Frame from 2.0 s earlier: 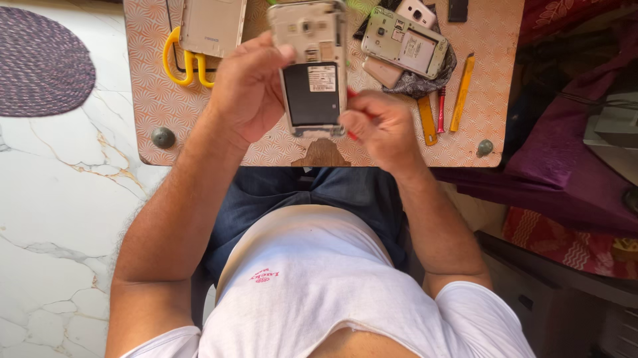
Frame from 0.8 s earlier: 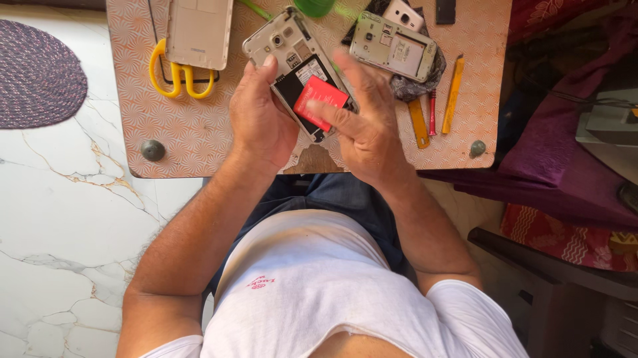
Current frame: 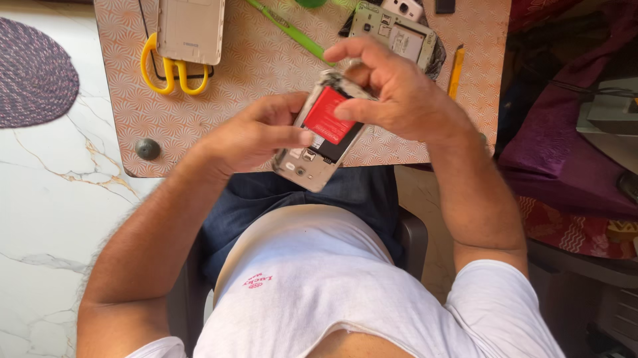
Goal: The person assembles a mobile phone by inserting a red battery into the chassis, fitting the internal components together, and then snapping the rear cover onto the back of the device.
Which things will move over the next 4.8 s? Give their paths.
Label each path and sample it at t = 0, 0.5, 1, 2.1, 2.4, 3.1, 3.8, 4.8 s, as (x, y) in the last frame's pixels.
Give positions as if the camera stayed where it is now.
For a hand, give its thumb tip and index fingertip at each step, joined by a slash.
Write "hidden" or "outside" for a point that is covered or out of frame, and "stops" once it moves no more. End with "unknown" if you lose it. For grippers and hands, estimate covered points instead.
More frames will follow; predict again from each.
smartphone with open back: (323, 131) (305, 118) (306, 134) (312, 138) (313, 134) (317, 133) (318, 133) (382, 131)
red battery: (332, 115) (311, 107) (313, 121) (327, 125) (326, 124) (328, 131) (327, 133) (401, 121)
left hand: (310, 138)/(333, 113) (288, 112)/(312, 88) (292, 134)/(318, 105) (296, 136)/(327, 104) (297, 136)/(329, 97) (296, 139)/(333, 103) (296, 138)/(331, 100) (374, 120)/(408, 105)
right hand: (339, 112)/(330, 59) (315, 117)/(313, 83) (324, 124)/(316, 94) (343, 131)/(338, 104) (341, 135)/(338, 103) (343, 145)/(342, 114) (341, 146)/(341, 115) (413, 129)/(419, 108)

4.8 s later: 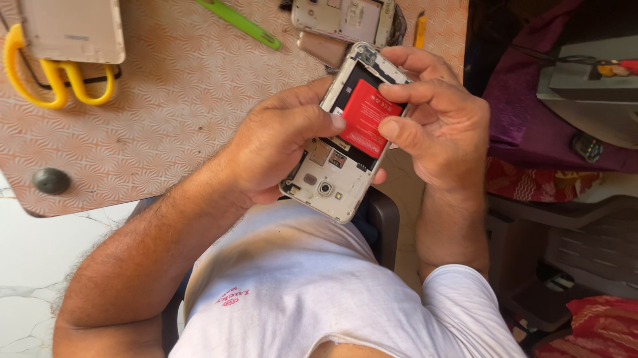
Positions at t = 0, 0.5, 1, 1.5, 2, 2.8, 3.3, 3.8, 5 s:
smartphone with open back: (347, 132) (356, 127) (353, 130) (357, 123) (424, 76) (424, 80) (422, 82) stops
red battery: (369, 119) (378, 122) (373, 123) (378, 120) (456, 81) (454, 81) (448, 85) (446, 92) (439, 95)
left hand: (336, 124)/(376, 97) (350, 130)/(382, 97) (346, 131)/(376, 108) (347, 126)/(382, 94) (407, 85)/(481, 31) (421, 65)/(473, 46) (422, 71)/(480, 55) (415, 79)/(481, 60) (417, 81)/(479, 60)
right hand: (384, 127)/(389, 101) (395, 131)/(399, 105) (390, 132)/(395, 104) (398, 127)/(403, 99) (481, 100)/(508, 57) (476, 99)/(500, 66) (473, 101)/(494, 67) (471, 110)/(489, 81) (455, 113)/(483, 89)

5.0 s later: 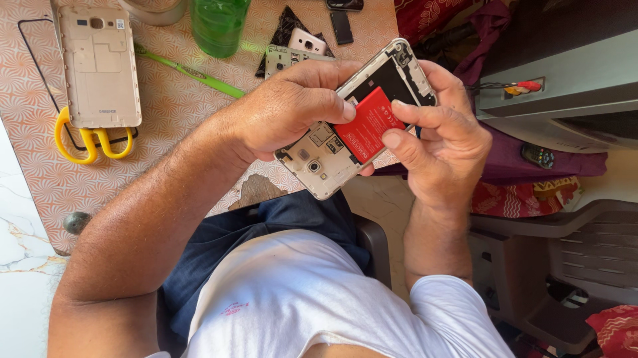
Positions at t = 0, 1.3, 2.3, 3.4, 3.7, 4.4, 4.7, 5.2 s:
smartphone with open back: (356, 119) (349, 117) (347, 116) (362, 124) (362, 129) (363, 135) stops
red battery: (370, 124) (362, 123) (360, 117) (382, 112) (383, 121) (383, 131) (378, 133) (374, 134)
left hand: (346, 116)/(394, 95) (337, 119)/(383, 91) (334, 111)/(377, 91) (351, 109)/(389, 93) (353, 114)/(394, 98) (347, 125)/(395, 100) (344, 126)/(392, 101) (343, 126)/(390, 103)
right hand: (387, 136)/(400, 115) (372, 150)/(390, 111) (377, 133)/(390, 105) (406, 125)/(409, 100) (406, 134)/(411, 107) (403, 147)/(410, 119) (398, 147)/(406, 121) (392, 149)/(401, 123)

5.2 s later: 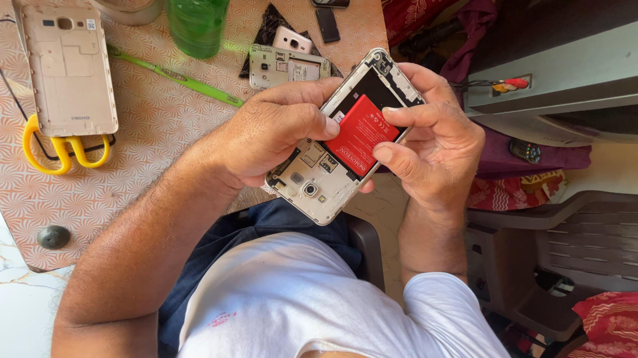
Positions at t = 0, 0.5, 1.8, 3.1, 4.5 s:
smartphone with open back: (346, 137) (345, 136) (342, 137) (342, 136) (318, 146)
red battery: (362, 135) (361, 132) (358, 135) (356, 136) (332, 151)
left hand: (327, 128)/(379, 101) (328, 128)/(376, 102) (326, 128)/(372, 106) (326, 128)/(368, 106) (321, 164)/(339, 126)
right hand: (381, 151)/(390, 123) (384, 146)/(391, 119) (379, 146)/(385, 124) (376, 148)/(381, 126) (374, 118)/(374, 83)

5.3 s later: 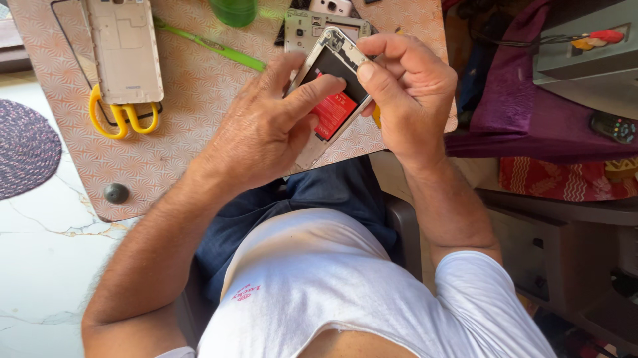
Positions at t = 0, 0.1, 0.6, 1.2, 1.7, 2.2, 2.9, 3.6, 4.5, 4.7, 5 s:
smartphone with open back: (325, 99) (322, 102) (313, 91) (266, 92) (251, 85) (250, 86) (250, 94) (245, 94) (211, 81) (202, 66) (202, 63)
red battery: (333, 107) (330, 111) (318, 109) hidden hidden hidden hidden hidden hidden hidden hidden
left hand: (308, 120)/(338, 80) (315, 135)/(335, 79) (331, 134)/(322, 72) (272, 100)/(266, 53) (271, 101)/(246, 58) (273, 117)/(243, 73) (259, 132)/(236, 85) (257, 135)/(234, 79) (235, 173)/outside (229, 159)/outside (232, 156)/outside
right hand: (366, 68)/(364, 50) (362, 63)/(357, 52) (347, 53)/(337, 42) (309, 132)/(314, 91) (265, 140)/(277, 89) (267, 142)/(277, 106) (264, 146)/(284, 110) (259, 146)/(286, 114) (239, 168)/(318, 128) (236, 159)/(309, 115) (237, 156)/(309, 112)

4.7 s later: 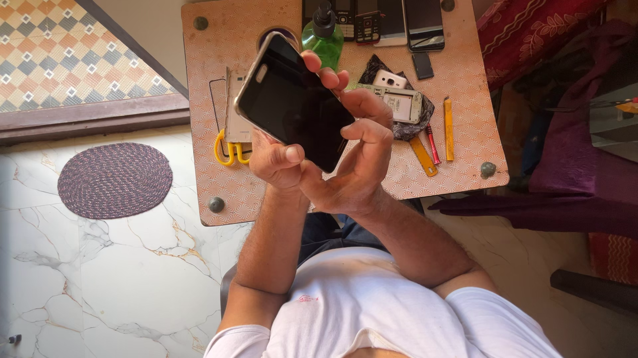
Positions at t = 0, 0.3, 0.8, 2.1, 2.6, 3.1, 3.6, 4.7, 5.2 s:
smartphone with open back: (295, 102) (295, 101) (297, 99) (300, 95) (301, 96) (301, 97) (298, 96) (331, 143) (326, 161)
red battery: hidden hidden hidden hidden hidden hidden hidden (330, 141) (332, 156)
left hand: (301, 149)/(300, 66) (303, 147)/(302, 68) (304, 144)/(302, 67) (310, 144)/(304, 66) (311, 143)/(307, 66) (309, 143)/(304, 68) (307, 135)/(299, 65) (323, 156)/(321, 135) (323, 165)/(322, 147)
right hand: (304, 156)/(347, 129) (305, 154)/(347, 128) (306, 152)/(346, 127) (313, 148)/(349, 124) (312, 149)/(349, 124) (312, 147)/(346, 124) (313, 144)/(343, 123) (332, 159)/(347, 121) (324, 175)/(340, 144)

